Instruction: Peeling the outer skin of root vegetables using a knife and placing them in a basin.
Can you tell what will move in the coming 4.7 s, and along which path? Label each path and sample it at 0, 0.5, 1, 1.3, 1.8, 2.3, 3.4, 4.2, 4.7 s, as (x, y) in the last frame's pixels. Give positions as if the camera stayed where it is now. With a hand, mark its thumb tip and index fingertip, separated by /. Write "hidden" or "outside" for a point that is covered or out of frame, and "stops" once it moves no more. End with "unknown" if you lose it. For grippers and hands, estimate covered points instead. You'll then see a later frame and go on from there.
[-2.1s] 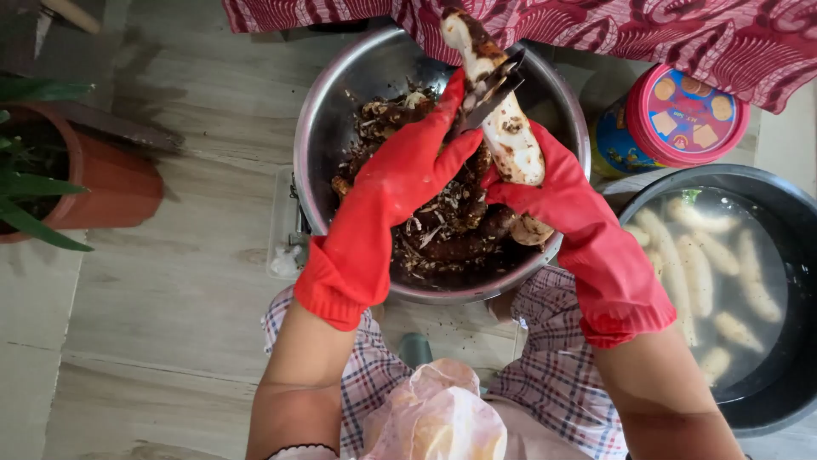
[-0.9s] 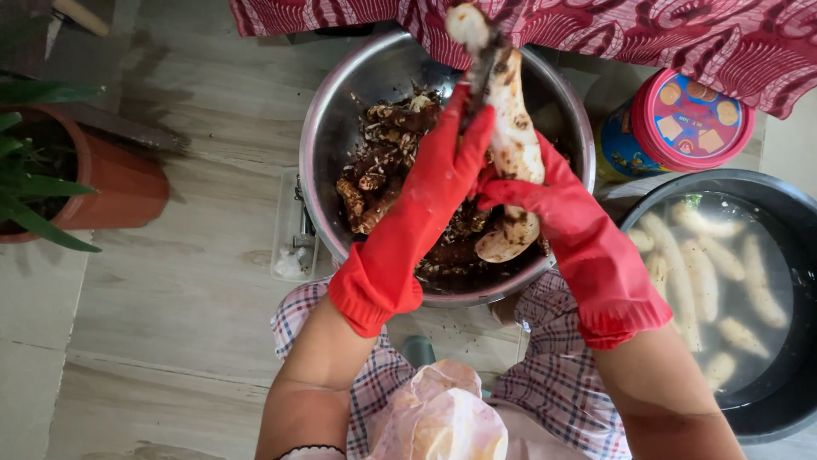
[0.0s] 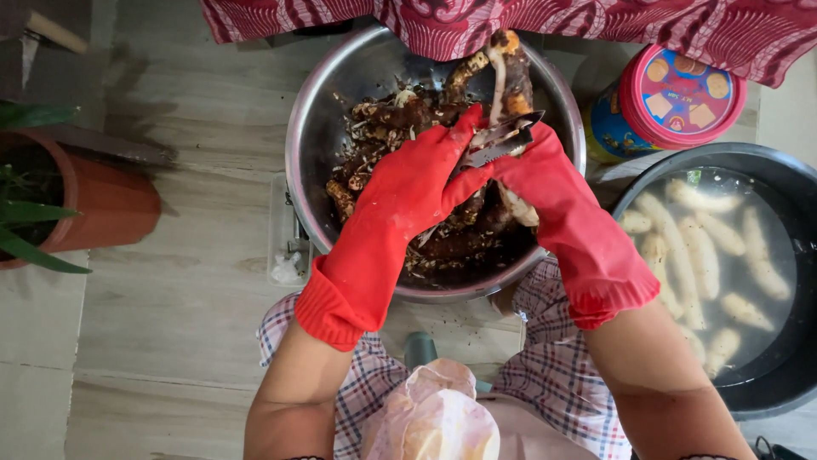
long partly peeled root vegetable: (516, 112) (509, 145) (509, 144) (491, 153) (479, 159) (488, 160) (495, 150) (499, 152) (503, 153)
metal peeler knife: (498, 142) (498, 130) (499, 111) (482, 92) (469, 91) (452, 77) (450, 107) (498, 127) (499, 119)
left hand: (484, 173)/(476, 108) (489, 159)/(475, 103) (497, 136)/(476, 101) (476, 127)/(438, 69) (466, 117)/(437, 74) (446, 106)/(450, 85) (461, 130)/(450, 60) (481, 157)/(459, 95) (489, 150)/(465, 106)
right hand: (457, 199)/(459, 158) (457, 191)/(459, 161) (467, 184)/(461, 151) (478, 188)/(467, 164) (465, 199)/(456, 163) (463, 203)/(448, 180) (463, 208)/(455, 189) (473, 193)/(483, 161) (477, 200)/(490, 161)

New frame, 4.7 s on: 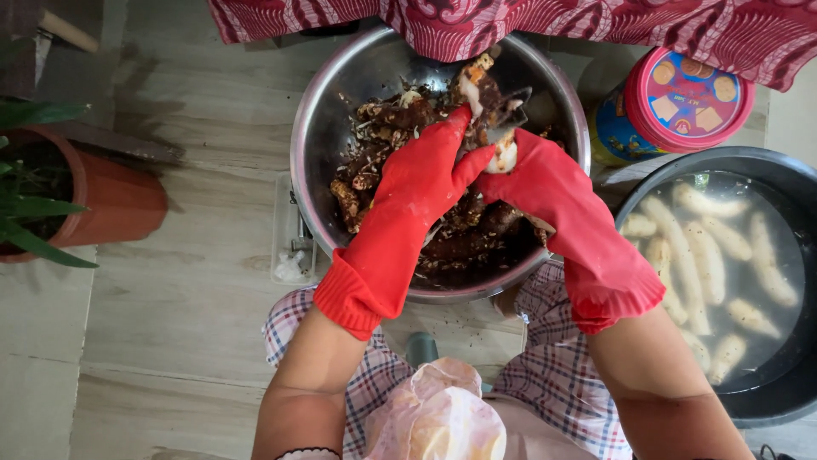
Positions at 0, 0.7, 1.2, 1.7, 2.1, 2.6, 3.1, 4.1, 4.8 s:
long partly peeled root vegetable: (504, 153) (490, 159) (476, 172) (481, 171) (485, 169) (484, 167) (592, 199) (587, 200) (593, 205)
metal peeler knife: (500, 120) (480, 126) (453, 116) (453, 111) (459, 114) (457, 130) (459, 143) (474, 158) (476, 143)
left hand: (490, 151)/(467, 106) (465, 158)/(434, 93) (453, 137)/(432, 96) (449, 137)/(437, 96) (451, 140)/(450, 95) (460, 152)/(442, 96) (459, 163)/(432, 100) (467, 176)/(432, 125) (479, 162)/(431, 116)
right hand: (477, 200)/(491, 162) (469, 192)/(485, 161) (467, 215)/(476, 174) (471, 209)/(482, 182) (476, 194)/(470, 165) (462, 204)/(476, 170) (478, 200)/(491, 164) (481, 196)/(496, 155) (479, 197)/(502, 170)

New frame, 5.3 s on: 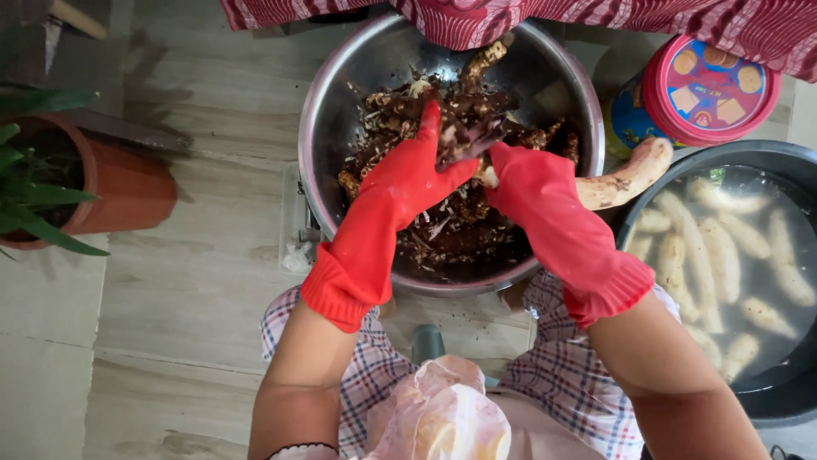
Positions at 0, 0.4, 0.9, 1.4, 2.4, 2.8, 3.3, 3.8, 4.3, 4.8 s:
long partly peeled root vegetable: (597, 192) (597, 193) (599, 192) (598, 194) (534, 167) (535, 177) (537, 173) (516, 165) (479, 177) (499, 186)
metal peeler knife: (472, 141) (464, 138) (461, 132) (462, 143) (497, 105) (502, 105) (529, 153) (460, 86) (392, 57) (462, 83)
left hand: (477, 165)/(430, 104) (469, 152)/(438, 108) (451, 149)/(436, 115) (457, 158)/(442, 107) (506, 135)/(503, 95) (506, 134)/(516, 109) (516, 179)/(513, 117) (490, 102)/(477, 75) (451, 77)/(436, 67) (463, 94)/(439, 49)
right hand: (478, 193)/(499, 168) (488, 198)/(502, 168) (489, 201)/(502, 171) (485, 201)/(495, 162) (549, 90)/(492, 120) (572, 85)/(484, 111) (559, 81)/(515, 83) (542, 96)/(478, 175) (467, 176)/(453, 135) (534, 147)/(489, 130)

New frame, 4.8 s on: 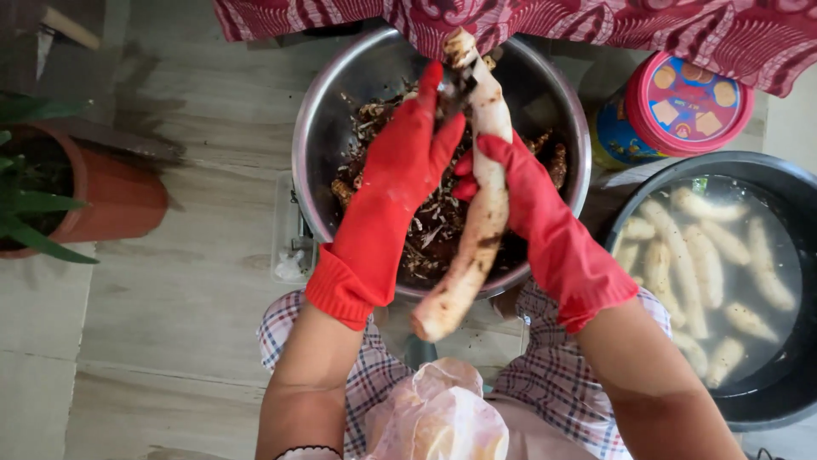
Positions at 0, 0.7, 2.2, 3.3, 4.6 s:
long partly peeled root vegetable: (490, 192) (514, 222) (567, 223) (577, 216) (578, 213)
metal peeler knife: (454, 92) (454, 100) (482, 129) (482, 118) (472, 104)
left hand: (455, 102)/(431, 59) (454, 121)/(416, 51) (482, 155)/(454, 87) (479, 138)/(464, 76) (472, 125)/(464, 73)
right hand: (524, 154)/(480, 137) (489, 141)/(472, 171) (524, 123)/(495, 142) (537, 111)/(494, 125) (525, 122)/(492, 129)

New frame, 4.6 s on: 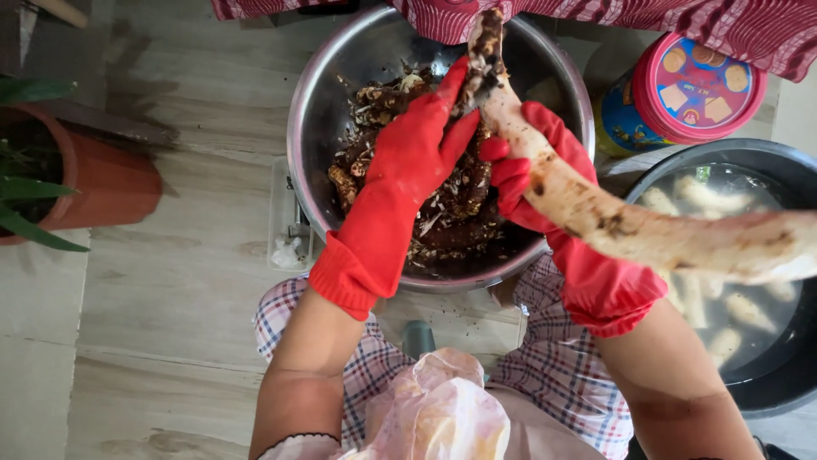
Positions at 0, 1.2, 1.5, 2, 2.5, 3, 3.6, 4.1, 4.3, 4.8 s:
long partly peeled root vegetable: (581, 208) (585, 213) (582, 211) (569, 229) (546, 246) (555, 253) (547, 255) stops
metal peeler knife: (472, 92) (473, 120) (462, 99) (395, 92) (410, 57) (416, 82) (425, 81) (440, 97) (442, 94) (450, 106)
left hand: (472, 114)/(464, 58) (467, 146)/(465, 77) (468, 120)/(453, 70) (392, 112)/(394, 104) (398, 90)/(393, 32) (425, 105)/(405, 47) (438, 117)/(409, 49) (447, 128)/(428, 62) (455, 146)/(427, 56) (447, 143)/(439, 71)
right hand: (528, 111)/(493, 118) (527, 118)/(495, 140) (515, 123)/(477, 144) (500, 145)/(473, 163) (481, 173)/(453, 161) (481, 179)/(453, 164) (488, 192)/(466, 153) (482, 176)/(459, 148) (479, 172)/(449, 147) (501, 196)/(466, 158)

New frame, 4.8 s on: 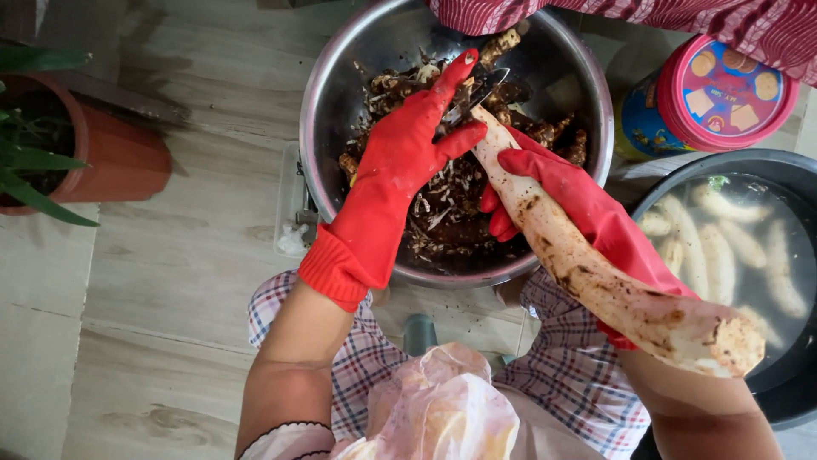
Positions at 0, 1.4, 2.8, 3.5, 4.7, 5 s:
long partly peeled root vegetable: (572, 259) (561, 256) (582, 241) (586, 244) (593, 241) (592, 240)
metal peeler knife: (475, 97) (481, 101) (432, 55) (445, 69) (470, 91) (471, 93)
left hand: (468, 135)/(467, 59) (466, 140)/(467, 78) (458, 119)/(421, 10) (458, 107)/(438, 38) (477, 133)/(454, 56) (480, 136)/(456, 54)
right hand: (529, 193)/(493, 151) (502, 150)/(477, 167) (516, 176)/(502, 222) (520, 176)/(502, 217) (523, 158)/(505, 206) (523, 158)/(506, 205)

